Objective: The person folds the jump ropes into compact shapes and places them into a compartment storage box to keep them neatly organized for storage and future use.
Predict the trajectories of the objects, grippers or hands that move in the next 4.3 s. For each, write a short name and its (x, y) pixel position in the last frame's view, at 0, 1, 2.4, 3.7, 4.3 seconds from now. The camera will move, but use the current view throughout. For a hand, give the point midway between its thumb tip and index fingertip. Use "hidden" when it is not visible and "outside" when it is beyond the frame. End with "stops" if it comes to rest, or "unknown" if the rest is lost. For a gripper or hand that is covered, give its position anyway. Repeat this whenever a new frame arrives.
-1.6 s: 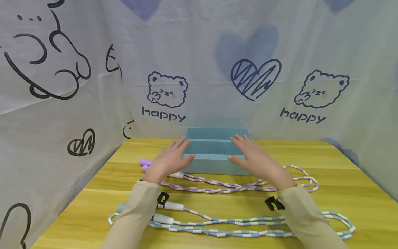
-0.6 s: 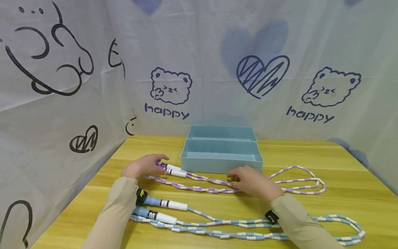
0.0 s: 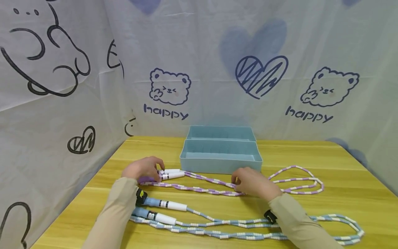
purple and white beaded jump rope: (218, 183) (215, 151) (226, 140) (220, 166) (207, 162)
left hand: (164, 173) (170, 164) (204, 135) (210, 168) (199, 166)
right hand: (230, 183) (246, 142) (260, 135) (231, 159) (206, 182)

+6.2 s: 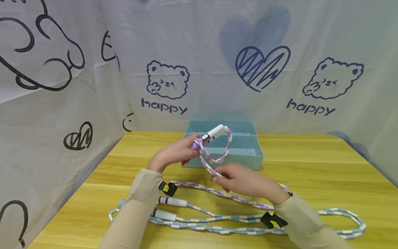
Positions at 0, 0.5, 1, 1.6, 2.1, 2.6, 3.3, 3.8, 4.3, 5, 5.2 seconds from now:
purple and white beaded jump rope: (205, 148) (213, 152) (214, 153) (222, 159) (222, 155) (220, 149) (211, 140) (215, 141) (218, 153) (221, 154) (223, 156)
left hand: (199, 149) (208, 158) (217, 161) (216, 164) (213, 161) (215, 149) (208, 138) (213, 140) (218, 152) (224, 156) (220, 158)
right hand: (211, 179) (215, 152) (216, 151) (232, 142) (248, 137) (244, 143) (220, 174) (214, 180) (223, 148) (223, 146) (231, 146)

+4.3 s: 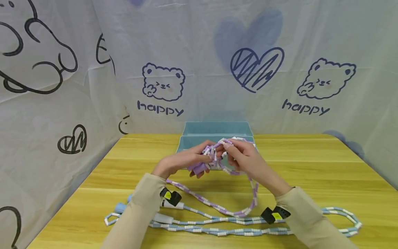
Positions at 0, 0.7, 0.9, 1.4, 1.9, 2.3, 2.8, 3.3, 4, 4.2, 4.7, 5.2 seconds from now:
purple and white beaded jump rope: (214, 154) (216, 154) (218, 157) (217, 161) (216, 157) (215, 149) (209, 141) (214, 146) (217, 158) (218, 158) (220, 157) (222, 159)
left hand: (214, 153) (219, 157) (216, 159) (211, 159) (211, 152) (211, 145) (205, 140) (211, 145) (216, 156) (219, 156) (216, 157) (215, 159)
right hand: (218, 149) (218, 146) (227, 147) (241, 137) (239, 147) (233, 162) (223, 177) (218, 176) (218, 152) (217, 152) (227, 149) (237, 142)

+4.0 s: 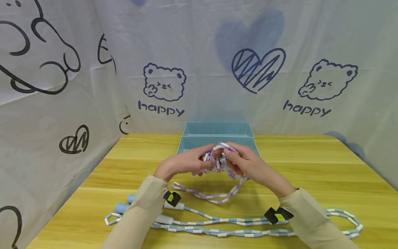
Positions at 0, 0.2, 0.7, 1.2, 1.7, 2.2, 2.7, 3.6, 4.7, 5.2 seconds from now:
purple and white beaded jump rope: (218, 159) (218, 159) (221, 158) (222, 159) (222, 160) (223, 158) (217, 146) (219, 147) (221, 157) (225, 159)
left hand: (217, 157) (220, 157) (216, 158) (215, 160) (218, 154) (219, 153) (212, 142) (215, 143) (223, 156) (218, 160)
right hand: (219, 153) (218, 153) (228, 150) (238, 143) (244, 143) (241, 153) (232, 160) (224, 169) (223, 148) (233, 145)

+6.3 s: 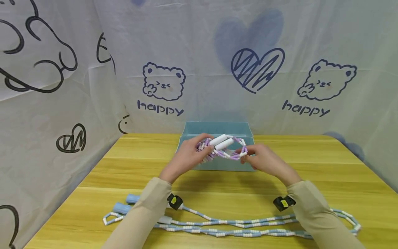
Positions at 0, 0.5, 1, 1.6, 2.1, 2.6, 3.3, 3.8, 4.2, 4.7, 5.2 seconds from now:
purple and white beaded jump rope: (217, 148) (215, 146) (221, 162) (223, 170) (221, 170) (218, 153) (213, 156) (209, 158) (203, 147) (208, 145) (217, 137)
left hand: (212, 143) (210, 143) (220, 156) (227, 162) (223, 162) (216, 146) (214, 144) (209, 146) (200, 139) (204, 137) (214, 136)
right hand: (236, 156) (221, 167) (223, 156) (227, 151) (231, 150) (236, 139) (231, 143) (228, 146) (224, 147) (206, 164) (214, 154)

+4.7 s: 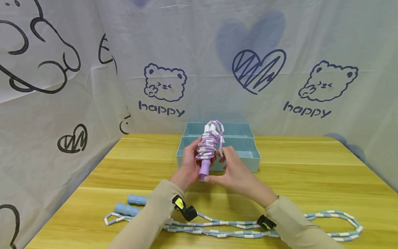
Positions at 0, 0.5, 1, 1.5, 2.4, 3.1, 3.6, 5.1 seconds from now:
purple and white beaded jump rope: (209, 146) (218, 138) (215, 134) (214, 136) (215, 167) (217, 168) (204, 134) (216, 135)
left hand: (205, 138) (215, 137) (217, 138) (214, 143) (204, 169) (206, 168) (194, 140) (209, 133)
right hand: (207, 165) (215, 155) (215, 154) (215, 154) (237, 137) (235, 135) (234, 135) unknown

